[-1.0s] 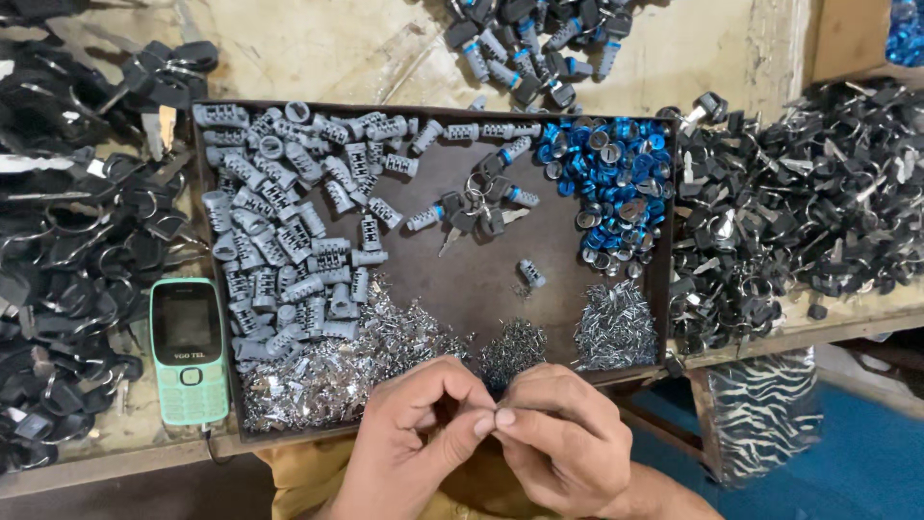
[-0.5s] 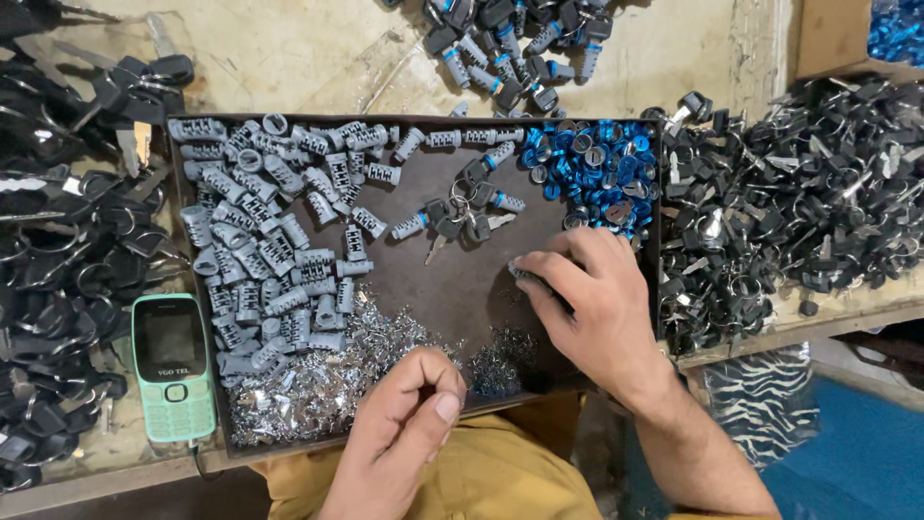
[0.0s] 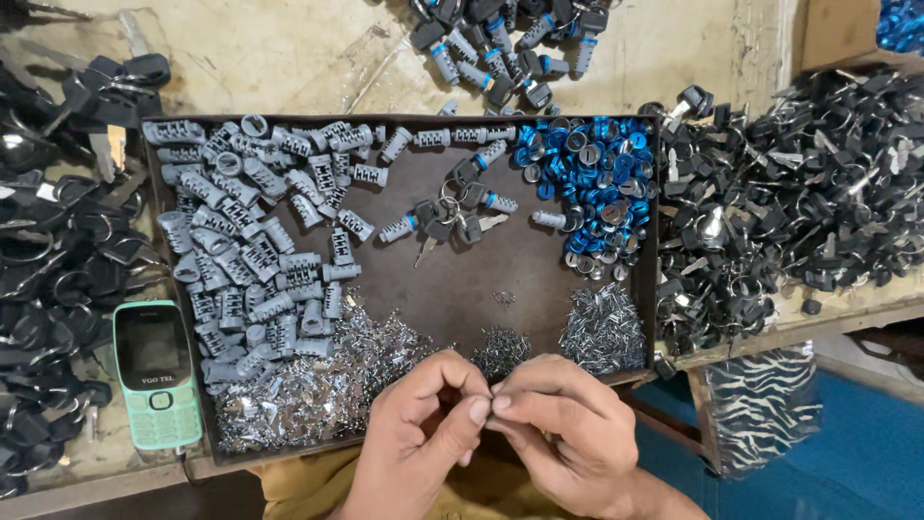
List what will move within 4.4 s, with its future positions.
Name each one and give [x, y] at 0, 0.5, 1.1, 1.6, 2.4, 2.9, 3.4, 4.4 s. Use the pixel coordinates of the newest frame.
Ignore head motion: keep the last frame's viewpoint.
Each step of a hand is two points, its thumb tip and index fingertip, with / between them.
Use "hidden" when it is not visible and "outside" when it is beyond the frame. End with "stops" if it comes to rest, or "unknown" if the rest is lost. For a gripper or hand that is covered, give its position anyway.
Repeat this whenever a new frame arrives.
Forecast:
small metal pin: hidden hidden hidden hidden hidden [652, 371] [549, 424] [550, 414]
left hand: [483, 404]/[480, 410] [468, 410]/[455, 413] [493, 408]/[487, 414] [492, 419]/[487, 422] [477, 421]/[470, 422] [498, 415]/[491, 416] [530, 417]/[531, 424] [538, 414]/[538, 419]
right hand: [487, 416]/[504, 398] [544, 299]/[546, 284] [525, 401]/[523, 399] [516, 416]/[517, 408] [640, 373]/[645, 363] [657, 370]/[666, 368] [556, 428]/[571, 422] [555, 423]/[570, 413]

